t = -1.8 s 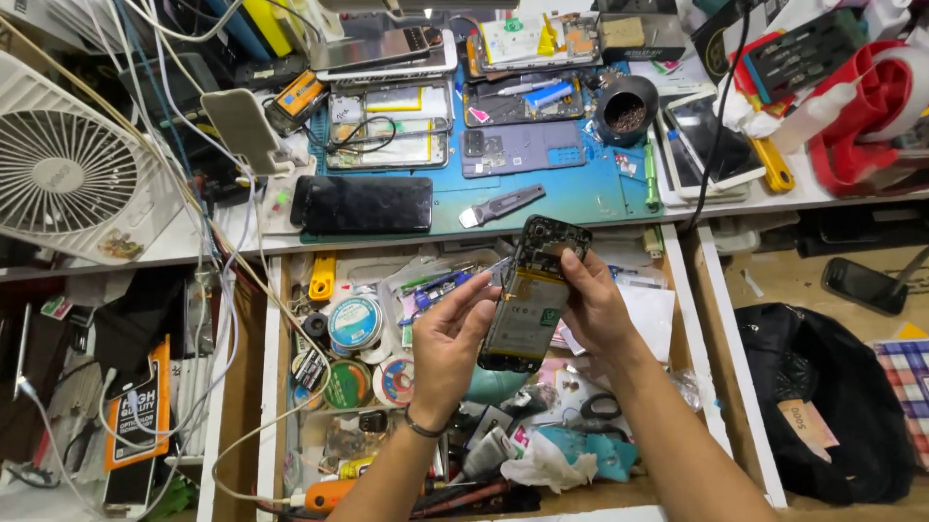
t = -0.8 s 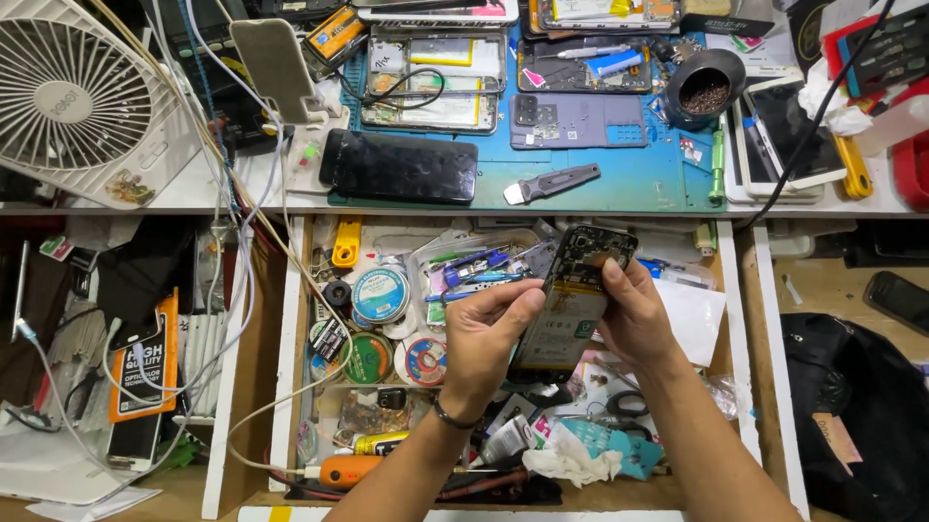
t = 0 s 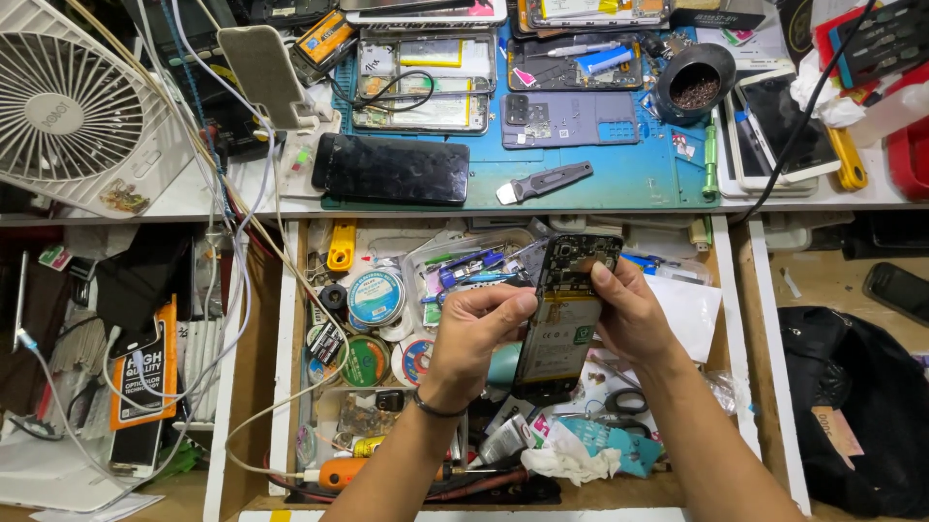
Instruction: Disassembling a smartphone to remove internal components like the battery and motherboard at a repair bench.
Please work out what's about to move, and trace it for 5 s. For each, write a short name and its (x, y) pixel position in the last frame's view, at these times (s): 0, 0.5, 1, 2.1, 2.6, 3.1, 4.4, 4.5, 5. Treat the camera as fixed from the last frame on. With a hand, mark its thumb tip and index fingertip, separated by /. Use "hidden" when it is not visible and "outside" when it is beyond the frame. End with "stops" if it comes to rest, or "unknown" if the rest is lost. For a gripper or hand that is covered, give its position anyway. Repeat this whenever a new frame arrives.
opened smartphone with exposed battery: (566, 313) (570, 311) (569, 314) (569, 315) (581, 318) (588, 260) (564, 273) stops
left hand: (540, 297)/(545, 292) (537, 306)/(540, 292) (532, 305)/(537, 293) (534, 306)/(535, 299) (519, 289)/(541, 285) (578, 330)/(515, 242) (562, 317)/(529, 231) (563, 318)/(530, 232) (560, 316)/(534, 236)
right hand: (596, 268)/(578, 270) (599, 264)/(583, 270) (597, 267)/(579, 268) (590, 266)/(569, 274) (597, 259)/(580, 268) (643, 236)/(619, 233) (599, 263)/(584, 243) (601, 263)/(585, 245) (602, 263)/(582, 251)

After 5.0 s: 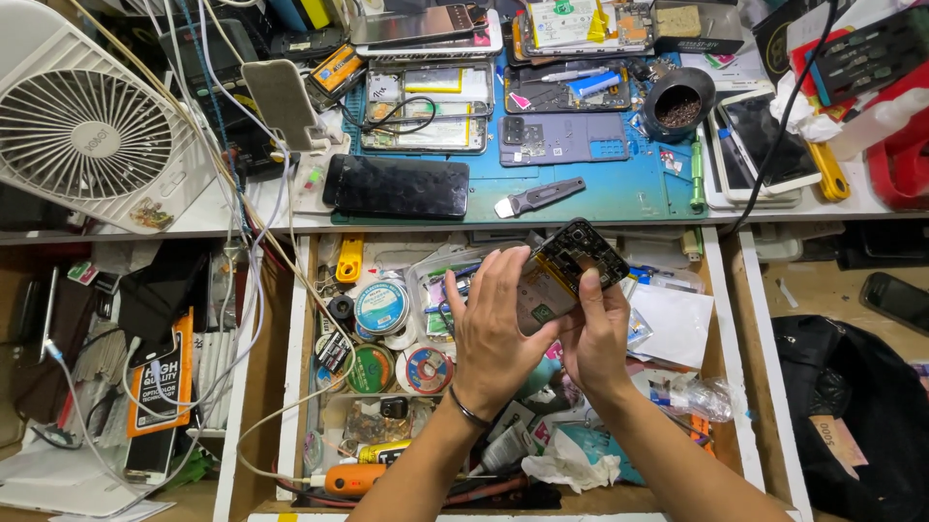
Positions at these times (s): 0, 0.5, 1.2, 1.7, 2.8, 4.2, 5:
opened smartphone with exposed battery: (556, 283) (558, 282) (556, 268) (551, 265) (568, 314) (590, 316) (606, 309)
left hand: (554, 325)/(527, 248) (562, 319)/(530, 246) (570, 302)/(593, 276) (574, 285)/(596, 271) (572, 291)/(568, 274) (595, 302)/(586, 276) (567, 340)/(554, 275)
right hand: (593, 274)/(574, 263) (593, 274)/(577, 260) (600, 272)/(574, 262) (601, 271)/(577, 253) (599, 290)/(629, 204) (584, 286)/(619, 208) (611, 291)/(644, 216)

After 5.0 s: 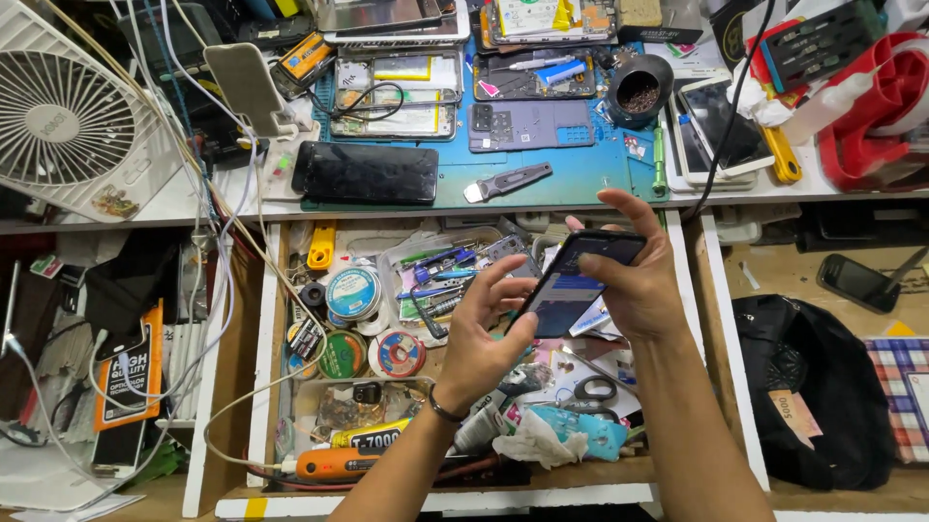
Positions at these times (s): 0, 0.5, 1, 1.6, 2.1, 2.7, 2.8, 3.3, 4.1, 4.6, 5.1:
opened smartphone with exposed battery: (570, 284) (584, 292) (584, 298) (597, 282) (635, 262) (628, 259) (628, 259) (630, 261) (631, 258) (624, 264) (617, 269)
black phone midframe: (457, 294) (457, 294) (457, 294) (457, 294) (457, 294) (457, 294) (457, 294) (457, 294) (457, 294) (511, 294) (518, 298)
left hand: (534, 316)/(520, 253) (552, 329)/(542, 270) (547, 314)/(560, 283) (409, 273)/(430, 259) (551, 372)/(551, 388) (558, 388)/(550, 409) (559, 392)/(558, 407) (500, 360)/(488, 359) (419, 304)/(415, 294) (434, 313)/(434, 305) (448, 314)/(434, 309)
right hand: (575, 266)/(605, 193) (611, 267)/(628, 200) (616, 262)/(628, 197) (634, 246)/(640, 187) (679, 223)/(686, 176) (668, 219)/(677, 179) (670, 223)/(676, 176) (684, 218)/(683, 172) (676, 219)/(687, 178) (673, 220)/(678, 176) (665, 224)/(671, 182)

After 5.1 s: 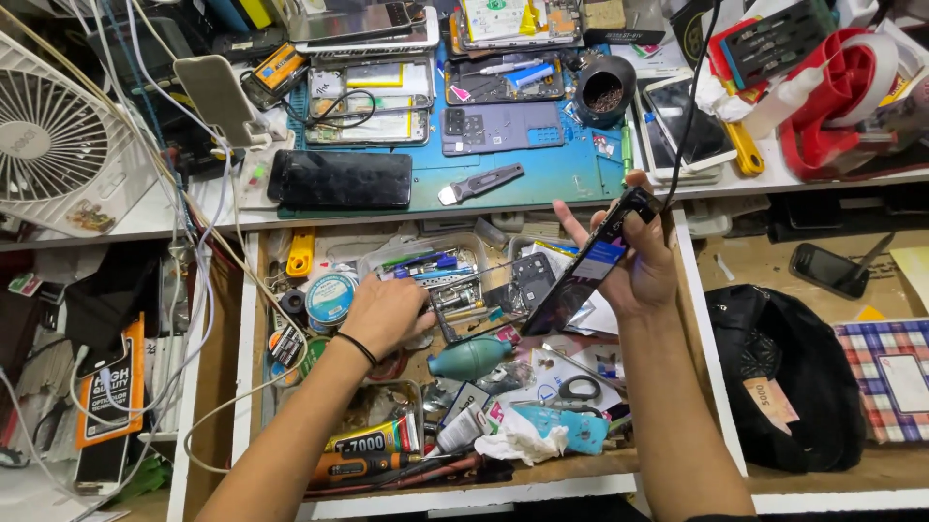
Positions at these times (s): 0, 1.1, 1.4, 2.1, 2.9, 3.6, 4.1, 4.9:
opened smartphone with exposed battery: (588, 264) (569, 271) (574, 268) stops
gray precision screwdriver: hidden (403, 246) (475, 278) (492, 277) (491, 277) (492, 278) (492, 277) (480, 280)
left hand: (431, 316)/(418, 312) (406, 251)/(376, 226) (499, 277)/(418, 270) (514, 274)/(434, 261) (514, 274)/(434, 263) (513, 274)/(433, 264) (514, 274)/(434, 266) (506, 277)/(420, 273)
right hand: (630, 218)/(635, 178) (598, 224)/(604, 186) (596, 227)/(602, 190) (603, 234)/(610, 188) stops

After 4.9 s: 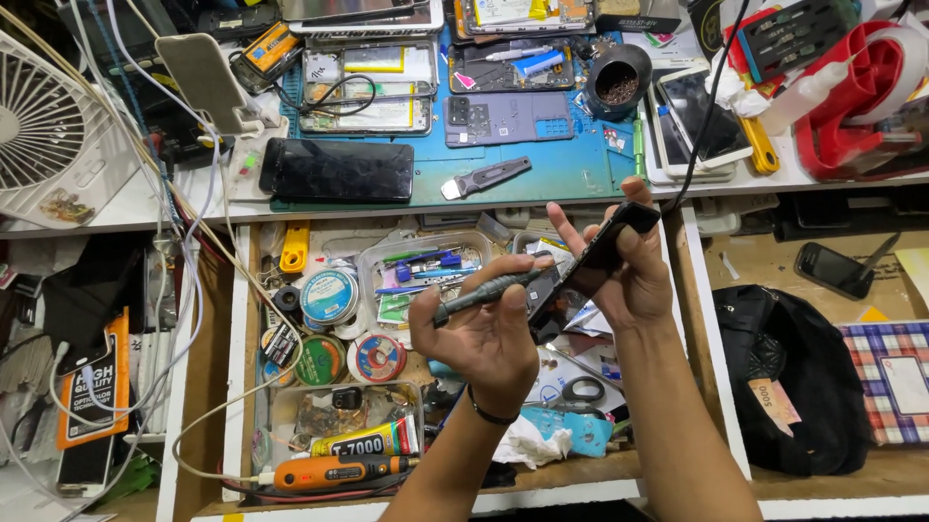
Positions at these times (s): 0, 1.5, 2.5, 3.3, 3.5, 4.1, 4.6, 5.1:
opened smartphone with exposed battery: (591, 274) (628, 307) (599, 238) (634, 314) (626, 318) (608, 324) (604, 320) (581, 277)
gray precision screwdriver: (492, 290) (418, 311) (418, 291) (409, 312) stops
left hand: (519, 286)/(427, 283) (409, 334)/(412, 308) (389, 281)/(400, 267) (572, 414)/(536, 274) (603, 426)/(547, 274) (530, 367)/(520, 270) (617, 358)/(548, 275) (595, 282)/(510, 192)
right hand: (625, 235)/(630, 186) (681, 271)/(675, 201) (651, 194)/(643, 196) (688, 282)/(678, 199) (687, 288)/(674, 200) (654, 282)/(651, 217) (645, 289)/(639, 215) (591, 266)/(607, 209)

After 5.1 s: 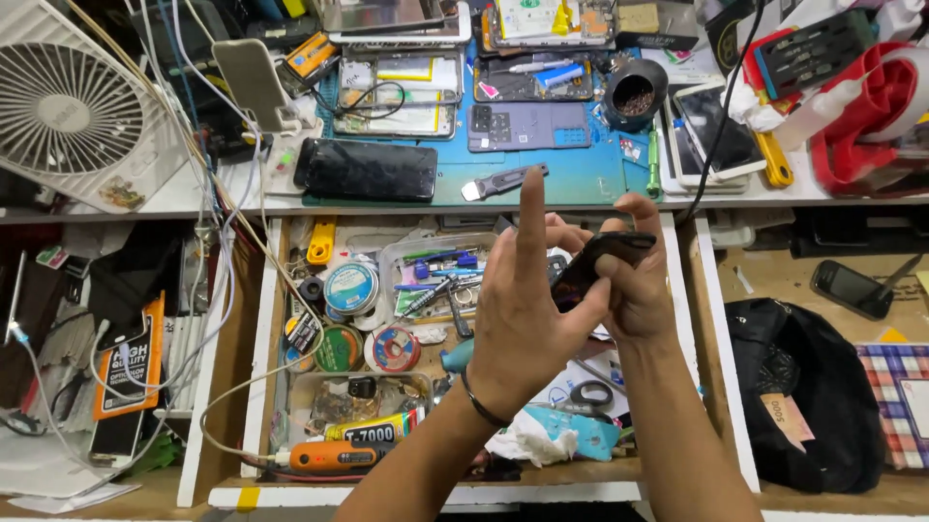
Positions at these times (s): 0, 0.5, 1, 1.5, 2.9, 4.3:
opened smartphone with exposed battery: (592, 268) (590, 272) (584, 264) (595, 254) (486, 258) (470, 293)
left hand: (605, 273)/(529, 182) (575, 291)/(484, 193) (584, 264)/(496, 183) (592, 256)/(513, 164) (449, 204)/(426, 147) (435, 244)/(458, 178)
right hand: (602, 260)/(619, 208) (612, 252)/(627, 204) (590, 258)/(609, 210) (599, 250)/(619, 203) (586, 241)/(561, 213) (493, 302)/(495, 296)

